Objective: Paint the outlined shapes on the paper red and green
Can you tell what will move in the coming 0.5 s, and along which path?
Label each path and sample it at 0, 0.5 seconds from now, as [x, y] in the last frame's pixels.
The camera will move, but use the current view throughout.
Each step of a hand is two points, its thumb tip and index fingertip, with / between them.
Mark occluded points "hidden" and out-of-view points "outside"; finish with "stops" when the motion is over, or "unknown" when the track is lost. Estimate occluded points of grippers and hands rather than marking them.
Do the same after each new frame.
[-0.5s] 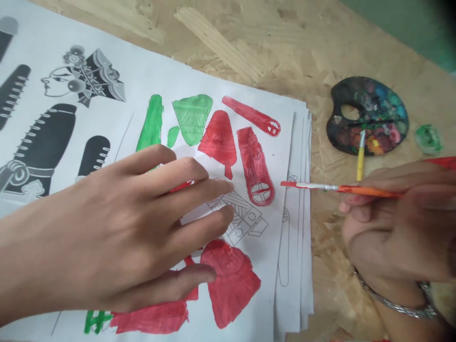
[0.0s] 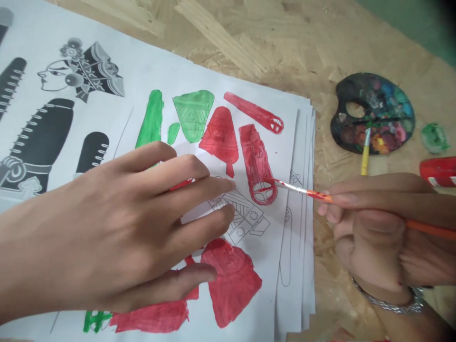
orange paintbrush: [370, 211] [362, 233]
right hand: [352, 208]/[324, 208] [306, 216]/[310, 218]

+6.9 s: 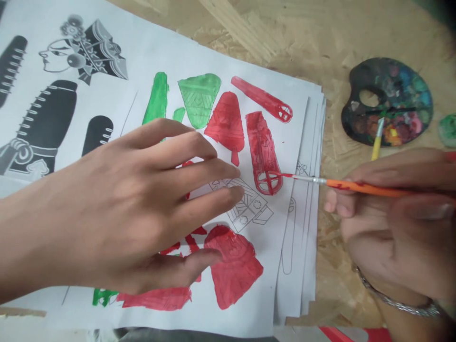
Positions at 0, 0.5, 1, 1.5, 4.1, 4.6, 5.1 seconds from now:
orange paintbrush: [374, 190] [366, 189] hidden hidden [370, 198] [378, 199] [401, 172]

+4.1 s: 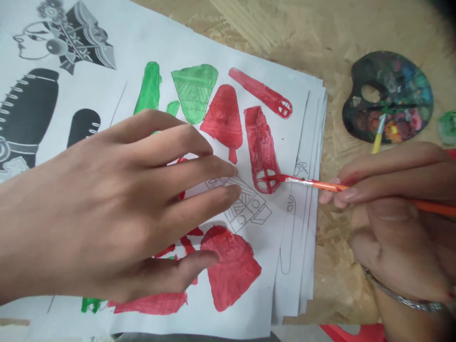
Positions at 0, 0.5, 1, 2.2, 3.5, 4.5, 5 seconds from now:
orange paintbrush: [374, 197] [382, 198] [409, 169] [390, 211] [366, 229] [361, 211] [372, 208]
left hand: [209, 264]/[228, 200] [215, 259]/[226, 200] [218, 254]/[230, 196] [207, 230]/[220, 193] [201, 233]/[220, 194] [205, 230]/[218, 198] [204, 214]/[207, 190]
right hand: [337, 199]/[335, 210] [354, 201]/[340, 210] [417, 171]/[368, 163] [335, 202]/[335, 201] [324, 215]/[326, 218] [344, 200]/[329, 216] unknown

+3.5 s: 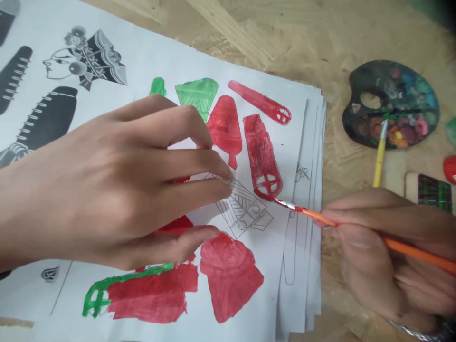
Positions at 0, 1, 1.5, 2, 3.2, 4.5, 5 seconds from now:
orange paintbrush: [370, 237] [364, 217] [375, 214] [388, 212] [397, 203] outside outside
left hand: [201, 238]/[221, 199] [205, 234]/[218, 202] [204, 217]/[208, 195] [221, 228]/[218, 192] [214, 238]/[216, 208] unknown
right hand: [327, 222]/[328, 225] [346, 206]/[333, 223] unknown

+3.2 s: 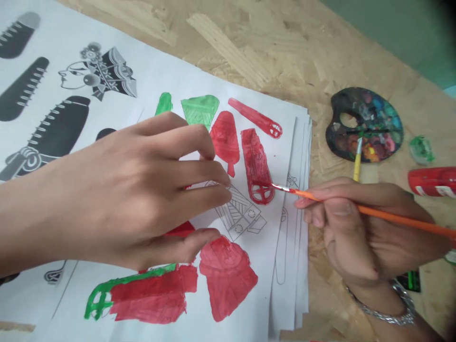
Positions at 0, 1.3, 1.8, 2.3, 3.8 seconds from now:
orange paintbrush: [363, 210] [427, 201] [419, 173] outside [344, 119]
right hand: [320, 199]/[312, 197] outside/[377, 170] outside/[391, 157] outside [402, 127]/[363, 119]

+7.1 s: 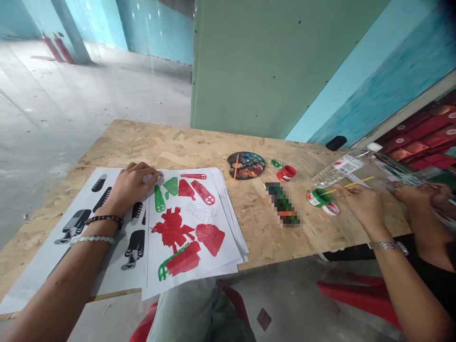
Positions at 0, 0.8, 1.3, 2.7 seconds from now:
yellow paintbrush: [349, 185] [374, 184] [282, 177] [277, 186]
right hand: [336, 187]/[338, 194] [351, 174]/[346, 186] [274, 175]/[271, 176] [274, 186]/[266, 184]

